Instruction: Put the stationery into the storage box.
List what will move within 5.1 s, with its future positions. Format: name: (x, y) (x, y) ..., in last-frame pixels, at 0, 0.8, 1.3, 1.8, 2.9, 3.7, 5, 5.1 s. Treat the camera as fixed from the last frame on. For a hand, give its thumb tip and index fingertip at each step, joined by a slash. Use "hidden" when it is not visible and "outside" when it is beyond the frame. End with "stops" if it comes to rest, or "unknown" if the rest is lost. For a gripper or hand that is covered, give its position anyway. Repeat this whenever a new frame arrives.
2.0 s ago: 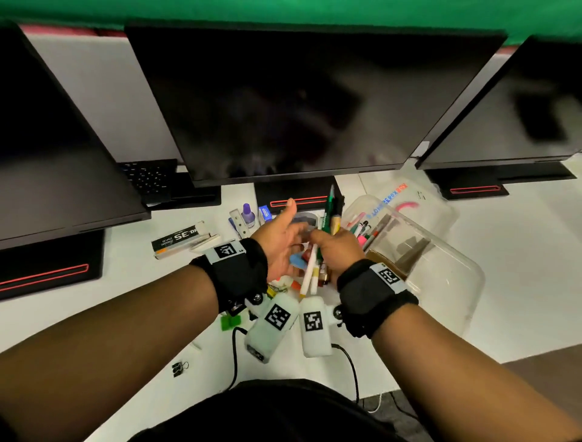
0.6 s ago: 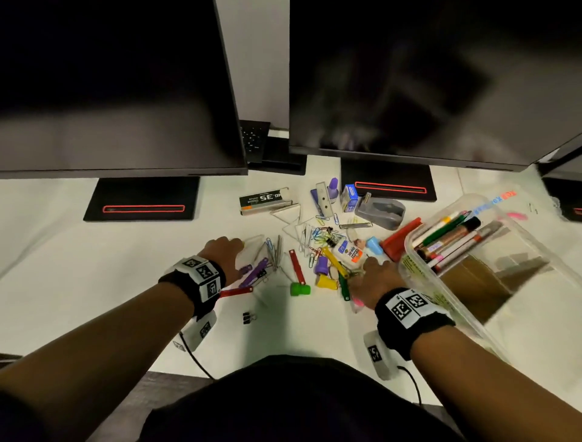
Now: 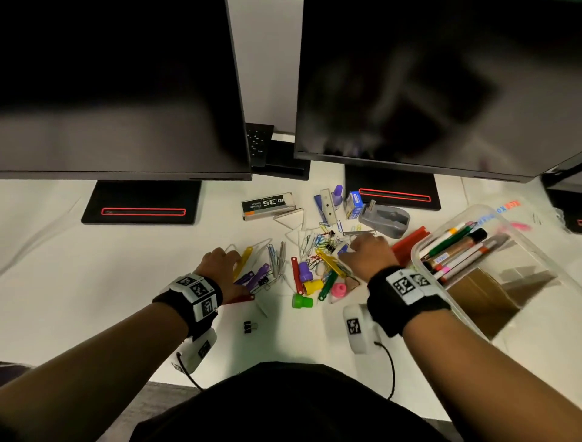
grey hole punch: (384, 219) (365, 219) (372, 216) (417, 220) hidden hidden (508, 344) (508, 344)
black and white No.35 staple box: (268, 206) (275, 202) (279, 207) (270, 225) (441, 276) (453, 269) (544, 304) hidden
left hand: (253, 289)/(238, 258) (265, 228)/(268, 207) (271, 221)/(269, 194) (267, 241)/(257, 227) (438, 291)/(442, 260) (458, 288)/(452, 249) (394, 237)/(395, 234) (392, 248)/(390, 238)
right hand: (340, 250)/(353, 244) (365, 222)/(366, 223) (366, 205)/(374, 209) (420, 212)/(432, 220) (523, 319)/(542, 323) (471, 265)/(477, 257) (546, 269)/(564, 263) (516, 257)/(528, 243)

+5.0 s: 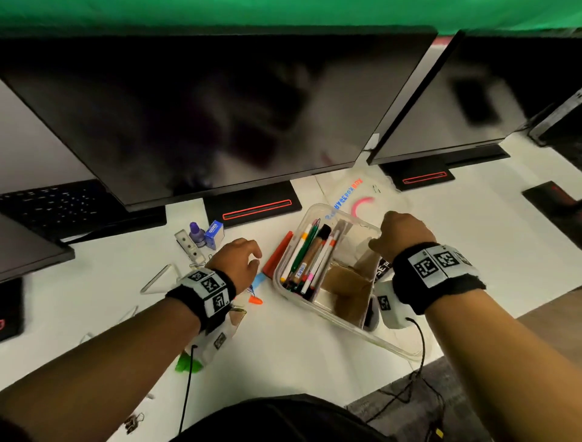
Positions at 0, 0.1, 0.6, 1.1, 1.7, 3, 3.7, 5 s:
red stapler: (277, 254) (277, 254) (290, 240) (294, 229) (439, 281) (412, 286) stops
small blue and metal stapler: (189, 247) (189, 247) (189, 247) (189, 247) (189, 247) (189, 247) (186, 247) (403, 306)
left hand: (256, 257)/(259, 253) (262, 266)/(260, 255) (292, 262)/(281, 257) (275, 260)/(273, 222) (305, 294)/(306, 275) (146, 312)/(159, 307) (86, 375)/(100, 362) (243, 300)/(252, 281)
right hand: (374, 241)/(385, 230) (350, 240)/(357, 223) (344, 255)/(361, 223) (337, 232)/(346, 213) (435, 250)/(438, 254) (223, 265)/(234, 253) (191, 260)/(203, 254) (399, 285)/(413, 295)

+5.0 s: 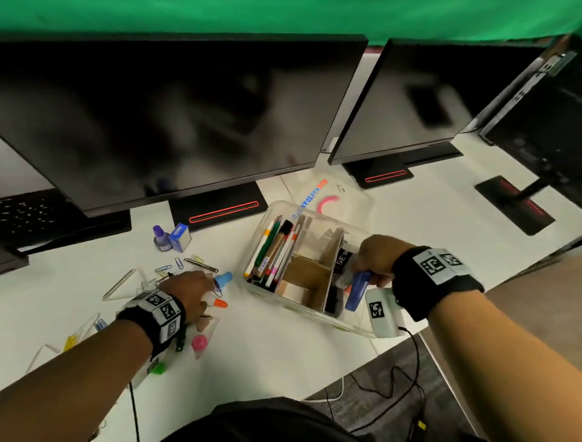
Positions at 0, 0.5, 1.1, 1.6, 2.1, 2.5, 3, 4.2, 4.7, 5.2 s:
small blue and metal stapler: (357, 290) (333, 292) hidden hidden (348, 296) stops
white glue bottle with orange cap: (212, 300) (208, 303) (227, 258) (279, 281) (330, 284) (363, 285) hidden hidden hidden hidden
small blue box: (180, 237) (180, 237) (180, 237) (180, 237) (180, 237) (180, 237) (180, 237) (180, 237) (174, 233) (228, 225)
left hand: (209, 299)/(219, 280) (214, 295)/(218, 289) (229, 251)/(232, 246) (286, 274)/(280, 267) (280, 291)/(285, 268) (274, 290)/(279, 287) (272, 292)/(278, 290) (161, 240)/(169, 223) (158, 239)/(158, 234) (156, 238)/(159, 231)
right hand: (354, 271)/(365, 278) (334, 268)/(330, 265) (317, 243)/(318, 243) (273, 261)/(276, 257) (359, 260)/(364, 263) (367, 273)/(366, 269) (363, 289)/(358, 278) (196, 241)/(197, 237) (174, 241)/(177, 224) (180, 238)/(191, 227)

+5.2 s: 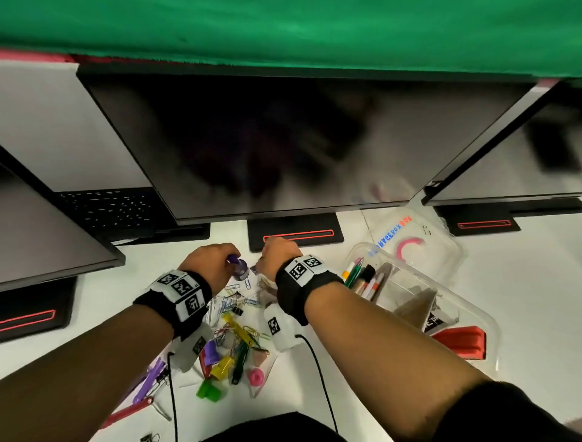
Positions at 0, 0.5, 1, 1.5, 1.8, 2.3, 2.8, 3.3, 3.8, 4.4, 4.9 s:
small blue box: (310, 262) (407, 278) (452, 409) (420, 390) (419, 397) stops
purple ink bottle: (237, 266) (302, 297) (392, 350) (438, 373) (454, 395) (444, 412) (438, 410) (433, 408) stops
pink pin-shaped cap: (256, 376) (256, 376) (256, 376) (256, 376) (256, 376) (256, 376) (256, 376) (256, 376) (250, 353) (256, 347) hidden
green pin-shaped cap: (209, 390) (209, 390) (209, 390) (209, 390) (209, 390) (209, 390) (209, 390) (209, 390) (209, 390) (216, 389) (218, 379)
left hand: (236, 260)/(238, 251) (294, 282)/(300, 271) (382, 331)/(391, 318) (432, 358)/(443, 346) (451, 378)/(461, 369) (438, 403)/(438, 398) (340, 306)/(354, 302) (154, 360)/(163, 335) (132, 399)/(134, 355) (213, 390)/(228, 367) (216, 380)/(232, 371)
right hand: (257, 262)/(267, 251) (410, 284)/(421, 286) (456, 390)/(440, 369) (416, 387)/(412, 374) (466, 380)/(453, 370) (469, 374)/(456, 360) (412, 335)/(405, 327) (269, 389)/(268, 357) (245, 363)/(258, 344) (249, 350)/(247, 345) (268, 347)/(261, 341)

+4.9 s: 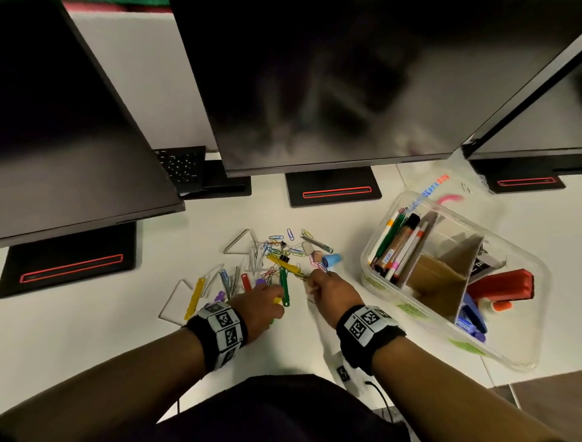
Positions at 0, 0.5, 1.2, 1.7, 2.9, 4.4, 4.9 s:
pink pin-shaped cap: hidden hidden (335, 309) hidden (406, 280) stops
green pin-shaped cap: (270, 317) (271, 310) (263, 293) (380, 296) hidden hidden hidden
yellow pin-shaped cap: (277, 302) (277, 290) (340, 283) (400, 275) hidden hidden hidden
purple pin-shaped cap: (261, 283) (261, 283) (261, 283) (261, 283) (261, 283) hidden (318, 266)
light blue pin-shaped cap: (331, 261) (331, 261) (331, 261) (331, 261) (331, 261) (337, 267) (426, 298)
beige eraser: (301, 294) (301, 294) (333, 283) hidden hidden hidden hidden
left hand: (269, 317)/(281, 311) (278, 311)/(287, 299) (272, 297)/(278, 285) (396, 305)/(406, 292) (255, 267)/(265, 263) (273, 289)/(271, 288) (333, 274)/(337, 258)
right hand: (315, 288)/(308, 284) (318, 283)/(310, 276) (325, 287)/(324, 271) (444, 292)/(444, 271) (331, 287)/(322, 272) (323, 265)/(326, 256) (427, 276)/(429, 261)

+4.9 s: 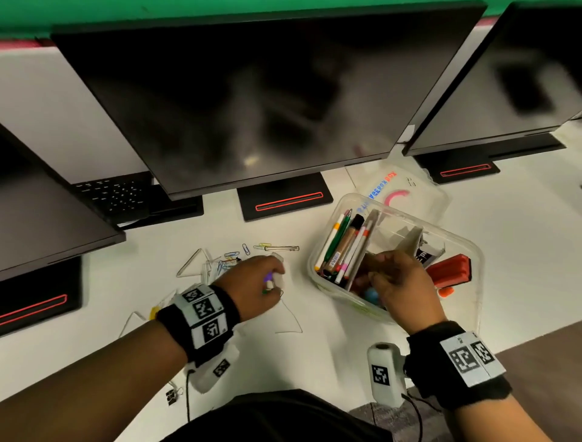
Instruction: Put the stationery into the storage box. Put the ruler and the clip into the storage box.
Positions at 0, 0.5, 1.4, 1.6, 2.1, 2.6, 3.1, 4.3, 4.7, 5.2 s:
purple pin-shaped cap: (269, 278) (376, 285) (367, 281) stops
light blue pin-shaped cap: (372, 295) (364, 292) (350, 286) hidden hidden hidden hidden hidden hidden hidden
small grey eraser: (270, 259) (270, 259) (279, 260) (241, 272) hidden hidden hidden hidden hidden hidden
purple paper fastener strips: hidden (170, 341) (170, 341) (170, 341) (170, 341) (170, 341) (170, 341) (189, 329) (187, 313) (154, 299)
yellow paper fastener strip: (151, 324) (151, 324) (151, 324) (151, 324) (151, 324) (151, 324) hidden (159, 311) (164, 316) (169, 323)
green paper fastener strip: (250, 294) (250, 294) (250, 294) (250, 294) (250, 294) (250, 294) hidden (243, 287) (255, 270) (268, 251)
yellow paper fastener strip: (240, 279) (240, 279) (240, 279) (240, 279) (240, 279) (240, 279) (240, 279) (237, 278) (239, 278) (266, 245)
large triangular wire clip: (132, 328) (132, 328) (132, 328) (130, 328) (125, 330) (119, 332) (189, 311) (159, 380) stops
left hand: (280, 285)/(285, 269) (384, 292)/(390, 266) (282, 256)/(282, 251) (242, 269)/(244, 260) (126, 329)/(132, 320) (124, 345)/(119, 324) (207, 304)/(199, 275) (198, 339)/(180, 330) (184, 319)/(179, 320) (145, 305)/(146, 306)
right hand: (370, 274)/(371, 259) (383, 311)/(386, 295) (376, 305)/(383, 304) (368, 282)/(371, 281) (279, 324)/(279, 299) (255, 321)/(259, 303) (207, 326)/(200, 301) (246, 289)/(249, 275) (252, 284)/(254, 283) (279, 254)/(283, 247)

